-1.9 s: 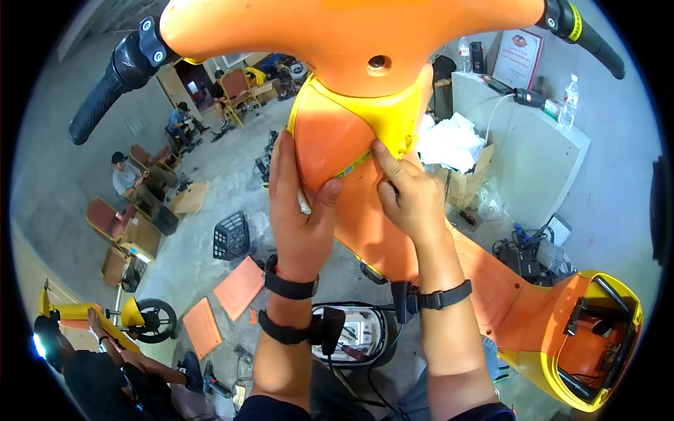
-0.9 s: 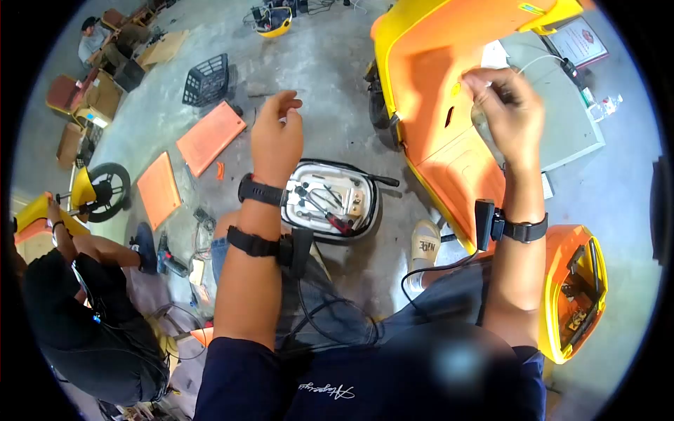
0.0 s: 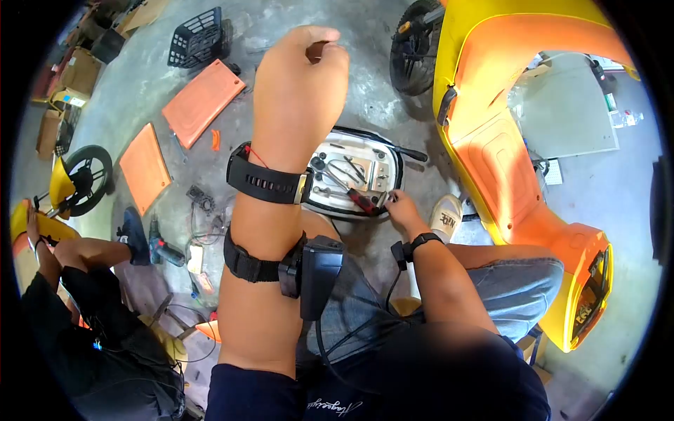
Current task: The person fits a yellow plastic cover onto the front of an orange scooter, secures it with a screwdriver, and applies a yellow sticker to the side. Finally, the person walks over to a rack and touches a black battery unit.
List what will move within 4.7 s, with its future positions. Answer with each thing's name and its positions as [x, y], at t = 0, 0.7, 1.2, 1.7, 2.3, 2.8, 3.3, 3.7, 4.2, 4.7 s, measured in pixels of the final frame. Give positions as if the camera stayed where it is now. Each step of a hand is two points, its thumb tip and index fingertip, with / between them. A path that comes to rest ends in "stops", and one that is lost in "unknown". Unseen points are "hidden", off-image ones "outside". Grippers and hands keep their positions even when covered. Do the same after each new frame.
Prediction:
orange and yellow scooter: [491, 142] [491, 142] [491, 142] [491, 142] [491, 142] [491, 142] [491, 142] [491, 142] [491, 142] [511, 41]
left hand: [334, 46]/[332, 37] [369, 40]/[366, 34] [354, 36]/[354, 33] [336, 37]/[336, 36] [327, 40]/[327, 43] [321, 43]/[316, 44] [319, 52]/[316, 54] [342, 57]/[338, 55] unknown
right hand: [383, 200]/[390, 190] [384, 199]/[391, 190] [392, 194]/[397, 192] [388, 194]/[393, 188] [377, 201]/[382, 199] [374, 192]/[382, 193] [368, 190]/[370, 182] [376, 192]/[374, 186] [492, 127]/[482, 114] unknown

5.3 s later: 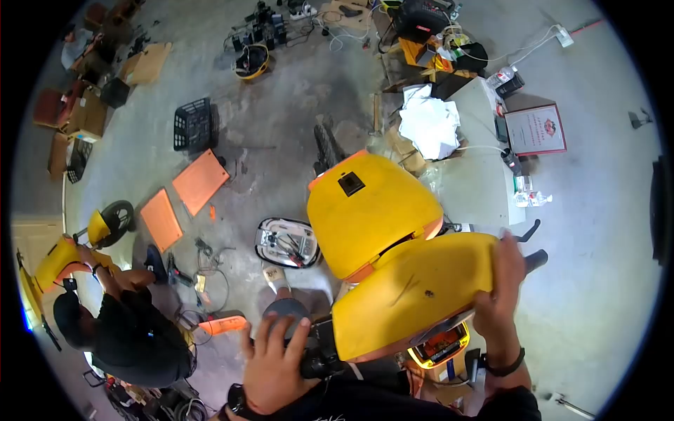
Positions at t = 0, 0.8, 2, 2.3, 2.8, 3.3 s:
orange and yellow scooter: [392, 258] [381, 266] [465, 341] [459, 355] [417, 387] [409, 411]
left hand: [320, 373]/[306, 321] [314, 373]/[309, 318] [304, 343]/[289, 314] [310, 345]/[292, 318] [314, 349]/[297, 320] [320, 365]/[309, 308]
right hand: [484, 289]/[496, 245] [486, 270]/[490, 239] [481, 245]/[480, 231] [473, 239]/[471, 227] [474, 228]/[470, 206] [465, 325]/[485, 313]

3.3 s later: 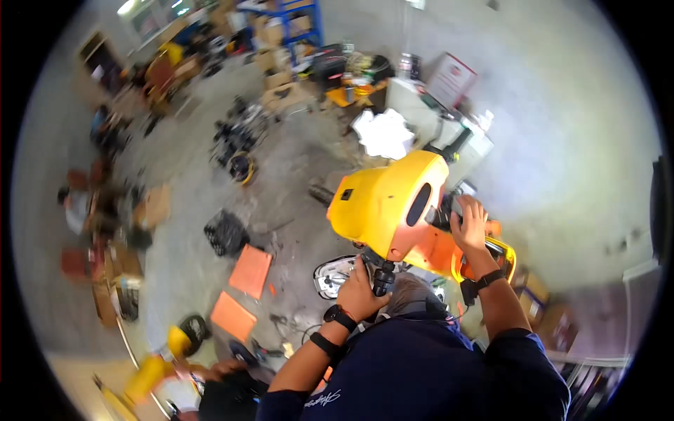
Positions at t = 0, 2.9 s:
right hand: [456, 213]/[460, 197] outside

